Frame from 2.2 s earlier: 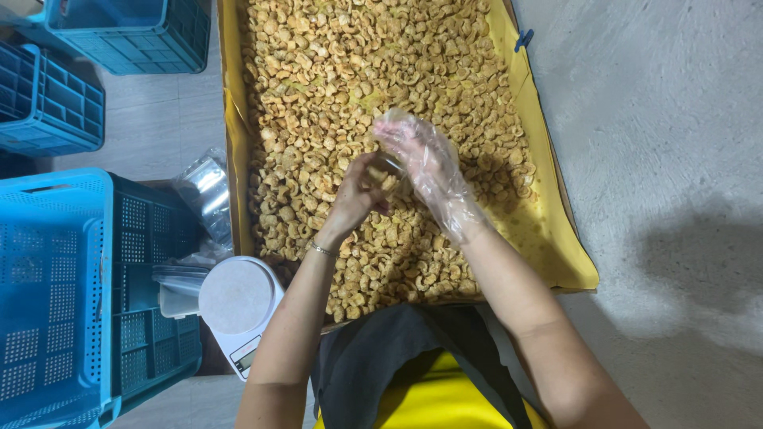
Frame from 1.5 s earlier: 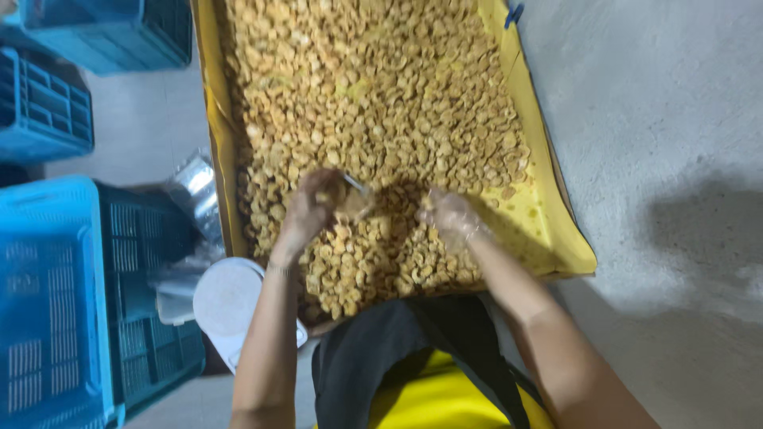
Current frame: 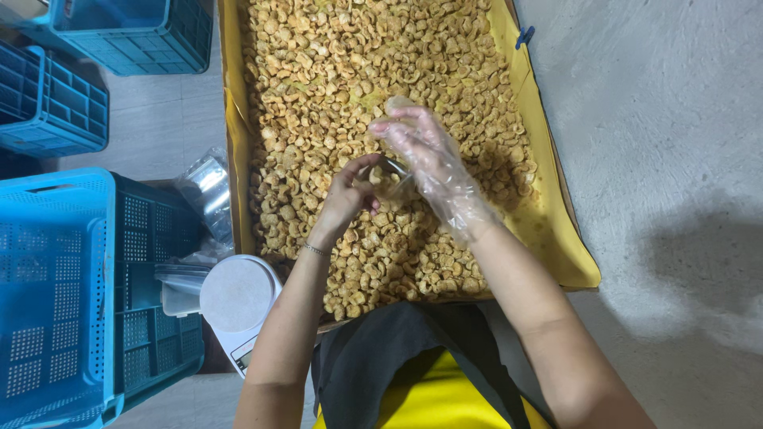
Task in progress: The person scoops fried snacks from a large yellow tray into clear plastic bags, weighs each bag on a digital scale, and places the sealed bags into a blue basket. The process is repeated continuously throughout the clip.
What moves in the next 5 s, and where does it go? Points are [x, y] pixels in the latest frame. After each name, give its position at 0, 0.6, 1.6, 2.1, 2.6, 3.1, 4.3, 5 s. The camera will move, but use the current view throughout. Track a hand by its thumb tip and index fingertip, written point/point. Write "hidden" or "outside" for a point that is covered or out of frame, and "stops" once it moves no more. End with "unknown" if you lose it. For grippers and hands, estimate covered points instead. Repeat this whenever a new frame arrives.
clear zip pouch of snacks: [387, 185] [366, 202] [387, 194] [392, 193] [366, 191] [353, 209] [160, 323] [175, 306]
handful of fried snacks: hidden hidden [435, 168] [390, 179] hidden hidden hidden hidden
left hand: [373, 189]/[380, 159] [352, 209]/[361, 177] [381, 206]/[387, 168] [378, 194]/[383, 166] [354, 196]/[360, 165] [334, 208]/[340, 174] [116, 344]/[105, 318] [175, 330]/[147, 324]
right hand: [392, 131]/[390, 113] [455, 200]/[464, 201] [443, 175]/[443, 146] [392, 149]/[390, 137] [410, 141]/[412, 123] [390, 147]/[394, 134] [187, 260]/[179, 245] [224, 243]/[214, 232]

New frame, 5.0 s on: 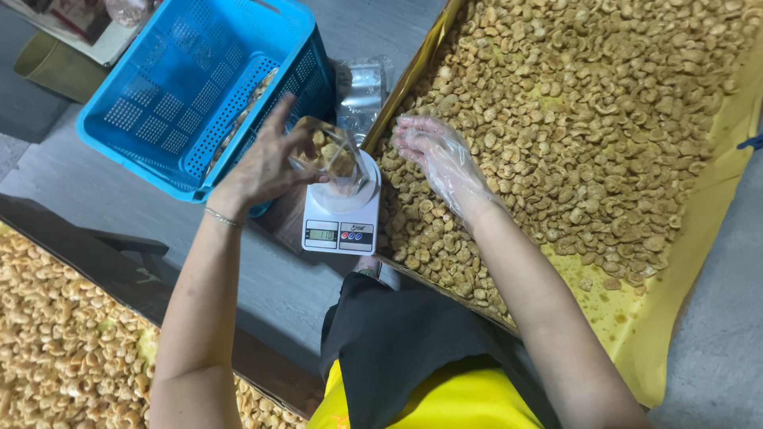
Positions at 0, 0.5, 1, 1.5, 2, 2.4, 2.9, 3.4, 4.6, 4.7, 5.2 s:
clear zip pouch of snacks: [335, 157] [432, 83] [505, 84] [502, 97] [484, 109] [489, 117] [480, 124] [487, 126] [438, 153] [435, 154] [447, 171]
left hand: [323, 175]/[307, 155] [395, 30]/[380, 40] [507, 58]/[489, 59] [517, 52]/[508, 59] [501, 59]/[506, 65] [476, 93]/[493, 79] [458, 121]/[470, 113] [466, 112]/[477, 114] [429, 162]/[420, 155] [427, 163]/[419, 156] [437, 171]/[442, 166]
right hand: [409, 137]/[402, 122] [484, 142]/[462, 146] [531, 133]/[510, 147] [516, 145]/[501, 124] [512, 154]/[499, 130] [513, 159]/[508, 141] [508, 160]/[490, 138] [513, 166]/[490, 137] [454, 215]/[454, 211] [464, 208]/[460, 200] [470, 154]/[463, 150]

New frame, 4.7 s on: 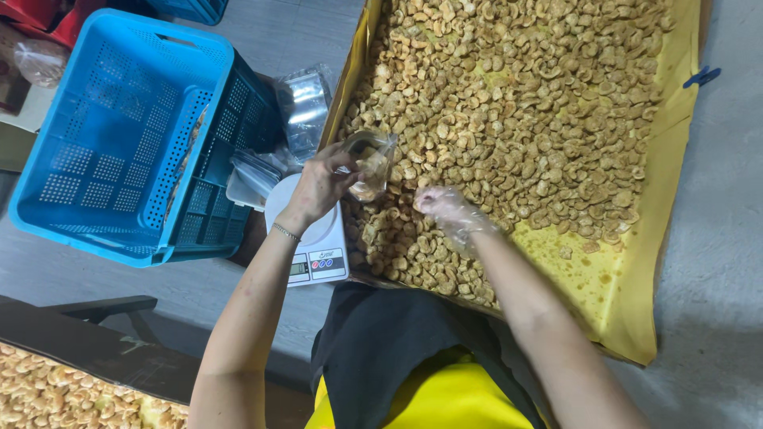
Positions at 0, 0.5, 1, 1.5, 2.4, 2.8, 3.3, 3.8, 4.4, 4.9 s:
clear zip pouch of snacks: [367, 166] [385, 180] [390, 156] [431, 113] [430, 122] [432, 116] [452, 133] [436, 246] [429, 256] [436, 253]
left hand: [362, 177]/[352, 172] [375, 182]/[379, 176] [376, 159]/[377, 154] [401, 77]/[416, 62] [413, 102]/[431, 85] [405, 65]/[404, 57] [439, 83]/[424, 92] [427, 198]/[434, 195] [423, 192]/[425, 190] [443, 183]/[442, 180]
right hand: [417, 207]/[412, 200] [394, 164]/[386, 161] [447, 147]/[441, 147] [453, 153]/[443, 139] [446, 156]/[435, 144] [460, 161]/[448, 154] [515, 168]/[480, 170] [444, 197]/[436, 181] [437, 197]/[434, 191] [458, 191]/[450, 182]

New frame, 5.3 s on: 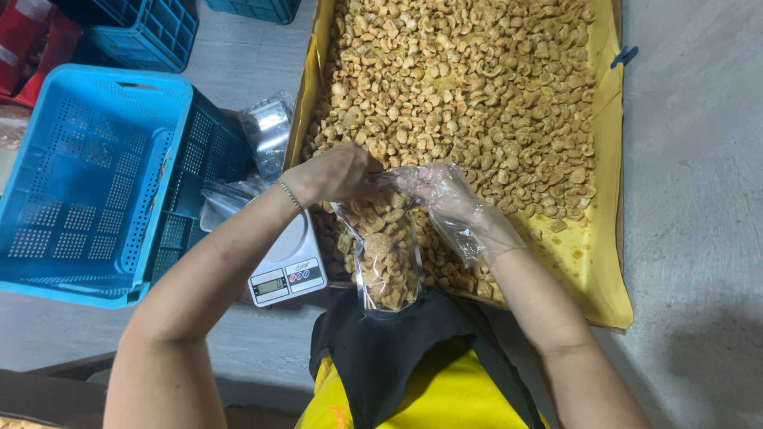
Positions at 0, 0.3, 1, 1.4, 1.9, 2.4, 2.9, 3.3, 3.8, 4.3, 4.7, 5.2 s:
clear zip pouch of snacks: [385, 245] [373, 248] [40, 207] [95, 172] [200, 162] [167, 157] [155, 153] [155, 153] [155, 153] hidden hidden hidden
empty silver-backed zip pouch: hidden hidden hidden hidden hidden hidden [214, 225] [191, 236] [225, 170] [408, 145] [411, 159] [390, 130]
left hand: [388, 193]/[367, 188] [326, 201]/[316, 199] outside [78, 180]/[68, 161] [185, 163]/[179, 145] [149, 156]/[152, 157] [227, 227]/[200, 228] [193, 240]/[191, 245] [261, 174]/[264, 173] [401, 175]/[399, 178] [402, 184]/[407, 173] [374, 174]/[367, 149]
right hand: [397, 186]/[393, 180] [383, 190]/[383, 189] [24, 165]/outside [92, 153]/[76, 152] [191, 136]/[181, 145] [173, 121]/[168, 117] [213, 187]/[210, 184] [210, 183]/[210, 179] [286, 157]/[285, 149] [415, 178]/[411, 186] [415, 170]/[414, 167] [381, 159]/[384, 150]

